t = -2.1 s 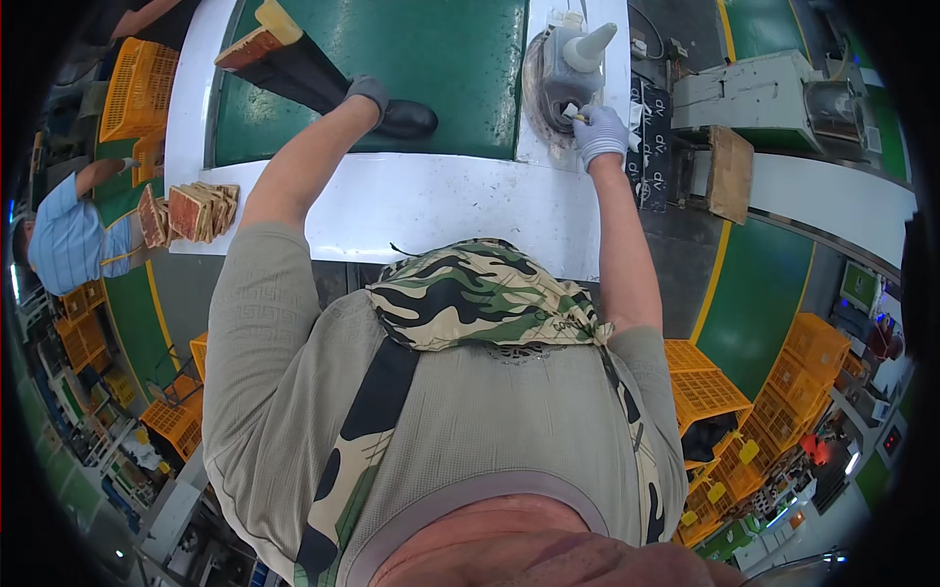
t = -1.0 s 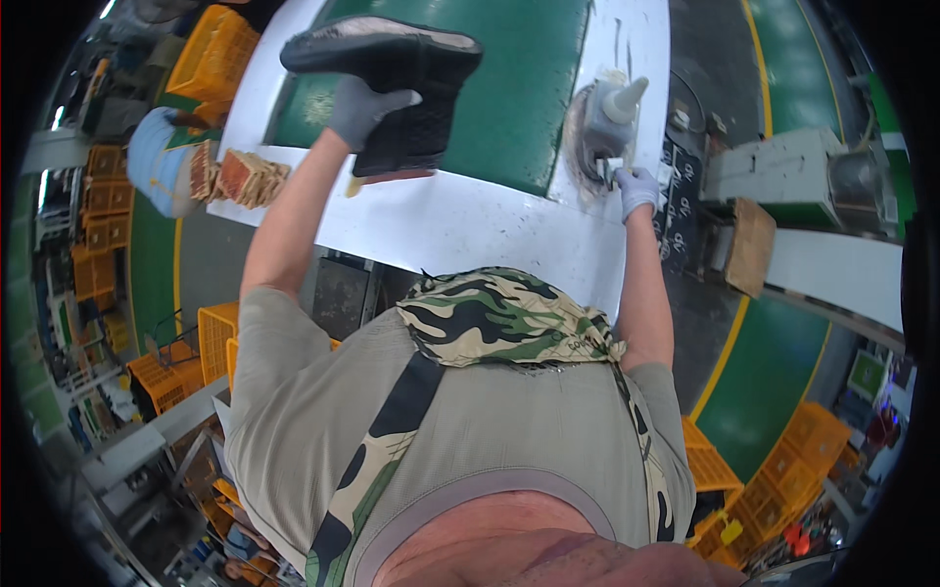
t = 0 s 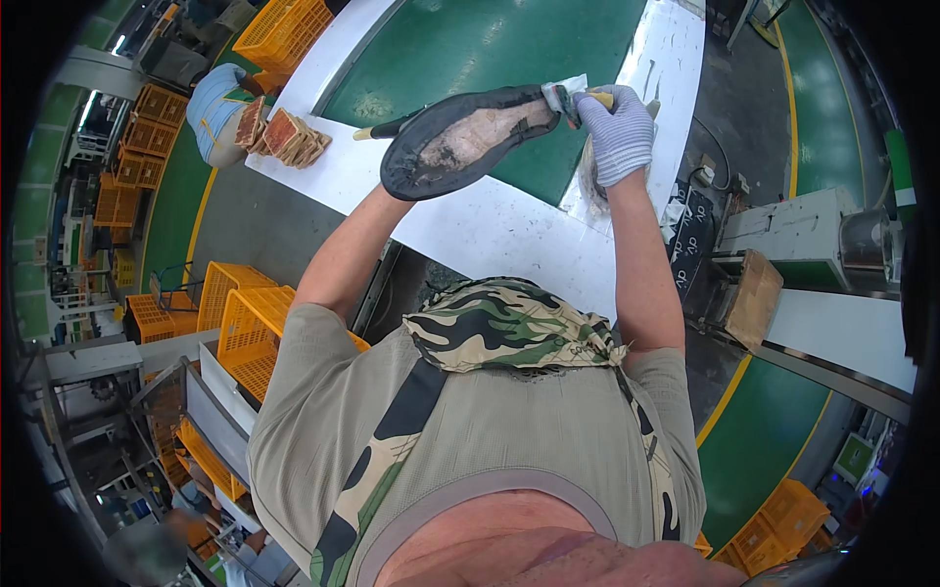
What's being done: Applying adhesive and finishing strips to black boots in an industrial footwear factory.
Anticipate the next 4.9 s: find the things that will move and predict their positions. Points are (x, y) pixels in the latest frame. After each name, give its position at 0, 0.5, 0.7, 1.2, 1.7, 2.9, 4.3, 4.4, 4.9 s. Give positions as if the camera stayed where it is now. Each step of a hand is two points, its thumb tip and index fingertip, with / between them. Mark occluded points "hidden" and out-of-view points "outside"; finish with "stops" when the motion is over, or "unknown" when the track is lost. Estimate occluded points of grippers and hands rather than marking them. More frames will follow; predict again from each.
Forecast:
tall black rubber boot: (463, 142) (469, 143) (479, 142) (468, 191) (465, 229) (461, 258) (375, 323) (333, 332) (195, 425)
yellow-handled adhesive applicator brush: (573, 100) (547, 105) (540, 103) (500, 73) (496, 117) (537, 256) (538, 201) (541, 200) (503, 199)
left hand: (532, 131)/(557, 111) (513, 134)/(528, 107) (523, 144)/(534, 119) (463, 202)/(478, 168) (454, 249)/(490, 216) (454, 257)/(480, 225) (383, 293)/(375, 258) (335, 288)/(318, 255) (195, 461)/(189, 448)
right hand: (575, 95)/(590, 97) (555, 101)/(564, 99) (543, 95)/(558, 97) (501, 72)/(517, 63) (505, 116)/(517, 103) (550, 252)/(559, 247) (545, 196)/(544, 191) (548, 192)/(546, 190) (512, 193)/(510, 191)

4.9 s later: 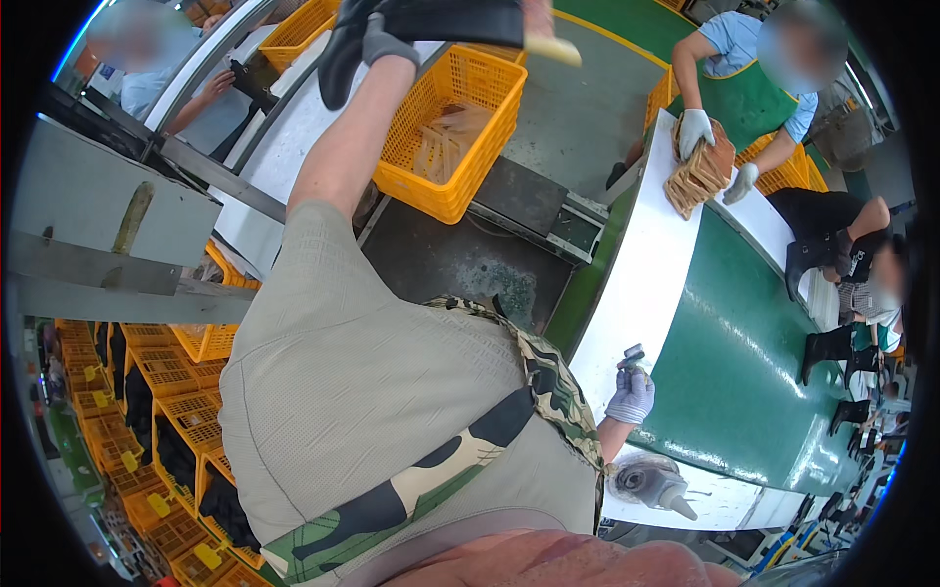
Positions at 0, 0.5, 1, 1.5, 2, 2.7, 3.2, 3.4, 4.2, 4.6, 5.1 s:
tall black rubber boot: (411, 21) (354, 59) (466, 113) (466, 113) (466, 113) hidden hidden hidden hidden hidden hidden
yellow-handled adhesive applicator brush: (632, 361) (632, 348) (650, 400) (641, 464) (634, 473) (633, 470) (629, 462) (613, 448) (637, 441) (658, 435) (663, 420)
left hand: (369, 13)/(383, 8) (344, 49)/(350, 45) (676, 303)/(686, 297) (610, 580)/outside (650, 517)/(662, 540) (568, 335)/(572, 329) (594, 328)/(588, 323) (595, 328)/(587, 324) (595, 325)/(589, 320) (604, 327)/(598, 324) (686, 406)/(692, 412)
right hand: (638, 370)/(638, 367) (642, 357)/(638, 354) (652, 415)/(649, 409) (632, 467)/(637, 473) (622, 475)/(626, 486) (631, 479)/(629, 479) (625, 479)/(624, 468) (611, 461)/(610, 451) (627, 439)/(631, 449) (647, 434)/(653, 444) (668, 426)/(666, 430)

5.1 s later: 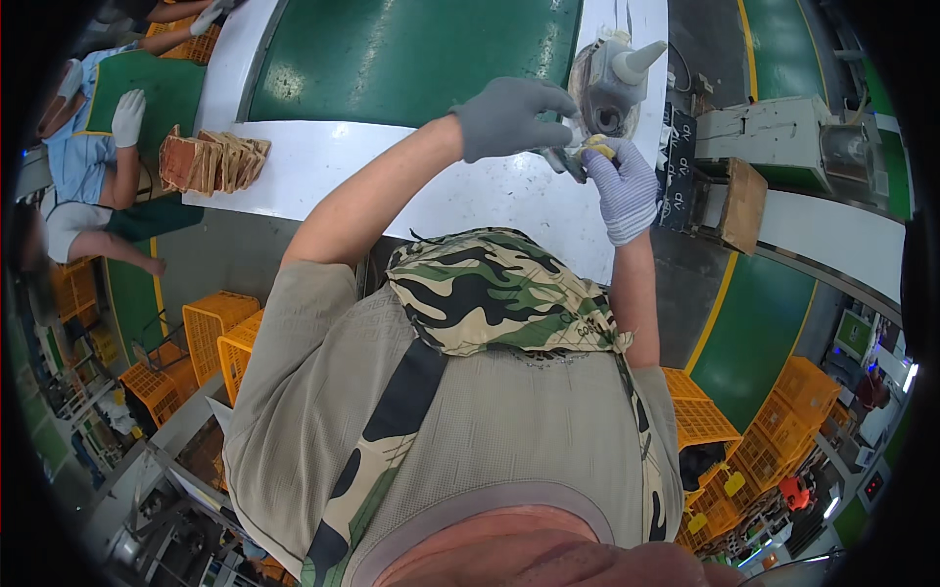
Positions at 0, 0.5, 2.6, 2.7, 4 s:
yellow-handled adhesive applicator brush: (579, 156) (567, 165) (552, 172) (552, 172) (585, 164)
left hand: (562, 132)/(566, 110) (560, 149)/(563, 141) (550, 147)/(549, 141) (550, 146)/(549, 142) (527, 164)/(539, 145)
right hand: (589, 151)/(593, 145) (582, 144)/(580, 153) (564, 147)/(563, 163) (565, 148)/(563, 163) (598, 165)/(595, 161)

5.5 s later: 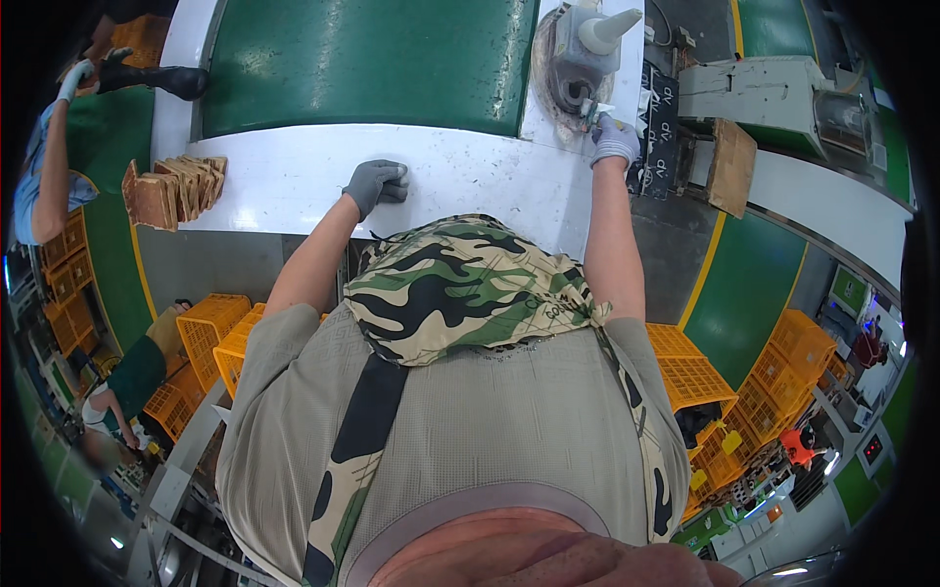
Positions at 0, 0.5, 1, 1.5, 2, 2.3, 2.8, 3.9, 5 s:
yellow-handled adhesive applicator brush: (596, 116) (596, 114) (598, 121) (573, 139) (561, 151) (557, 149) (557, 150) (557, 144) (552, 158)
left hand: (401, 169)/(405, 170) (401, 168)/(405, 170) (409, 166)/(408, 162) (491, 153)/(497, 107) (517, 167)/(530, 121) (518, 168)/(528, 125) (519, 169)/(520, 127) (518, 159)/(535, 101) (558, 127)/(556, 121)
right hand: (600, 112)/(604, 119) (601, 113)/(604, 119) (599, 131)/(608, 126) (574, 155)/(590, 144) (561, 168)/(601, 140) (559, 167)/(601, 122) (555, 168)/(585, 130) (562, 164)/(589, 122) (565, 155)/(574, 122)

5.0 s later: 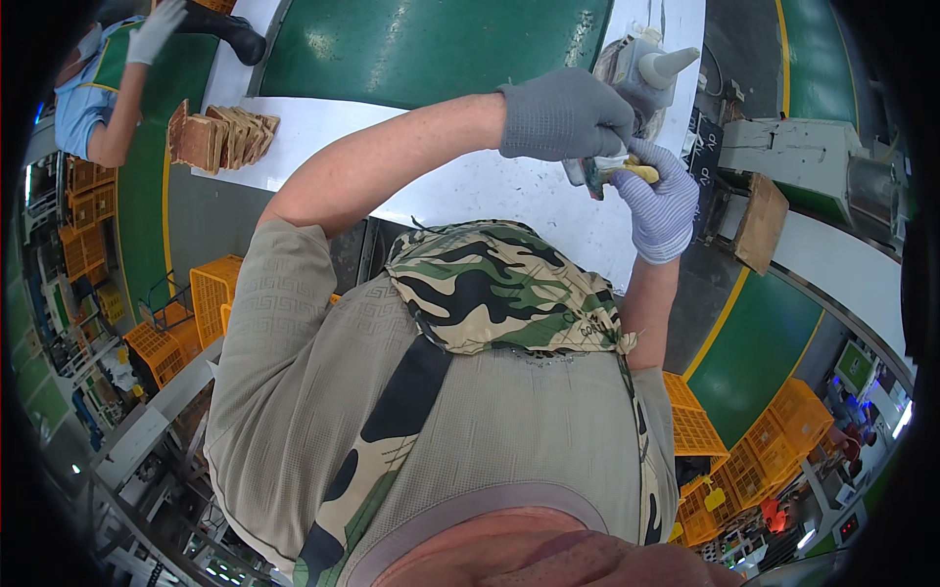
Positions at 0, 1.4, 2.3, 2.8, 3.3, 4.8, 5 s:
yellow-handled adhesive applicator brush: (602, 170) (594, 158) (590, 156) (585, 158) (599, 166) (636, 123) (637, 122)
left hand: (614, 141)/(612, 136) (609, 130)/(608, 120) (605, 128)/(601, 120) (599, 130)/(594, 123) (569, 124)/(562, 118) (427, 187)/(425, 204) (426, 187)/(425, 202)
right hand: (615, 170)/(627, 142) (618, 145)/(611, 148) (602, 146)/(602, 149) (596, 147)/(597, 151) (604, 166)/(606, 166) (643, 122)/(647, 120) (643, 120)/(649, 118)

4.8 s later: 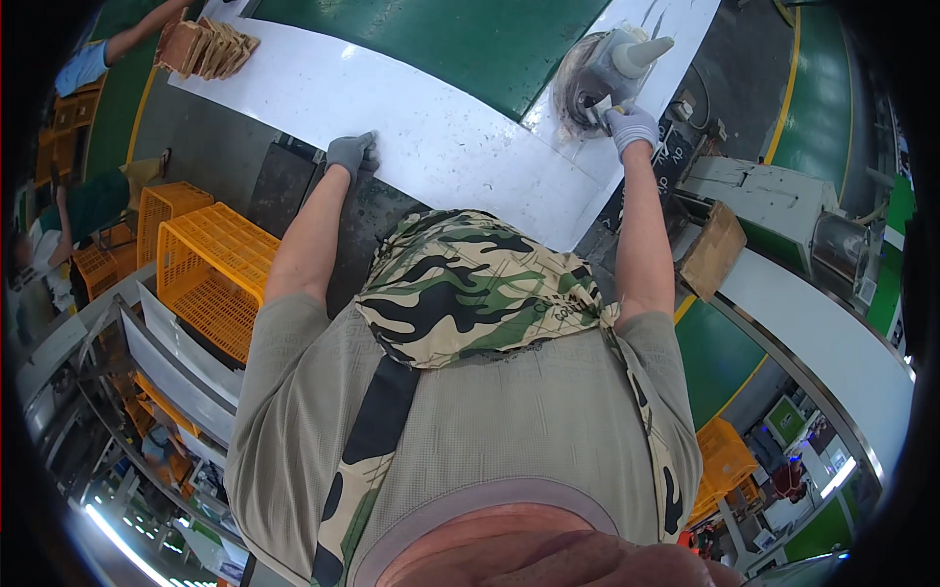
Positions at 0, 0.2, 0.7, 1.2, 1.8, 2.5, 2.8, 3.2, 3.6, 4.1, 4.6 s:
yellow-handled adhesive applicator brush: (601, 112) (601, 110) (597, 110) (595, 100) (589, 116) (599, 123) (606, 126) (603, 133) (598, 126) (603, 114) (608, 121)
tall black rubber boot with buckles: outside outside outside outside outside outside outside outside outside outside (353, 47)
left hand: (376, 130)/(370, 145) (375, 130)/(370, 144) (377, 132)/(370, 146) (376, 132)/(370, 147) (375, 131)/(368, 146) (403, 109)/(400, 79) (430, 48)/(451, 33) (431, 17)/(433, 7) (435, 6)/(440, 2) outside (363, 35)/(361, 0)
right hand: (608, 111)/(613, 112) (607, 109)/(615, 110) (601, 113)/(608, 112) (600, 102)/(605, 99) (593, 122)/(595, 117) (611, 128)/(613, 131) (609, 129)/(613, 132) (606, 134)/(612, 139) (602, 131)/(609, 134) (605, 123)/(617, 129) (614, 124)/(614, 126)

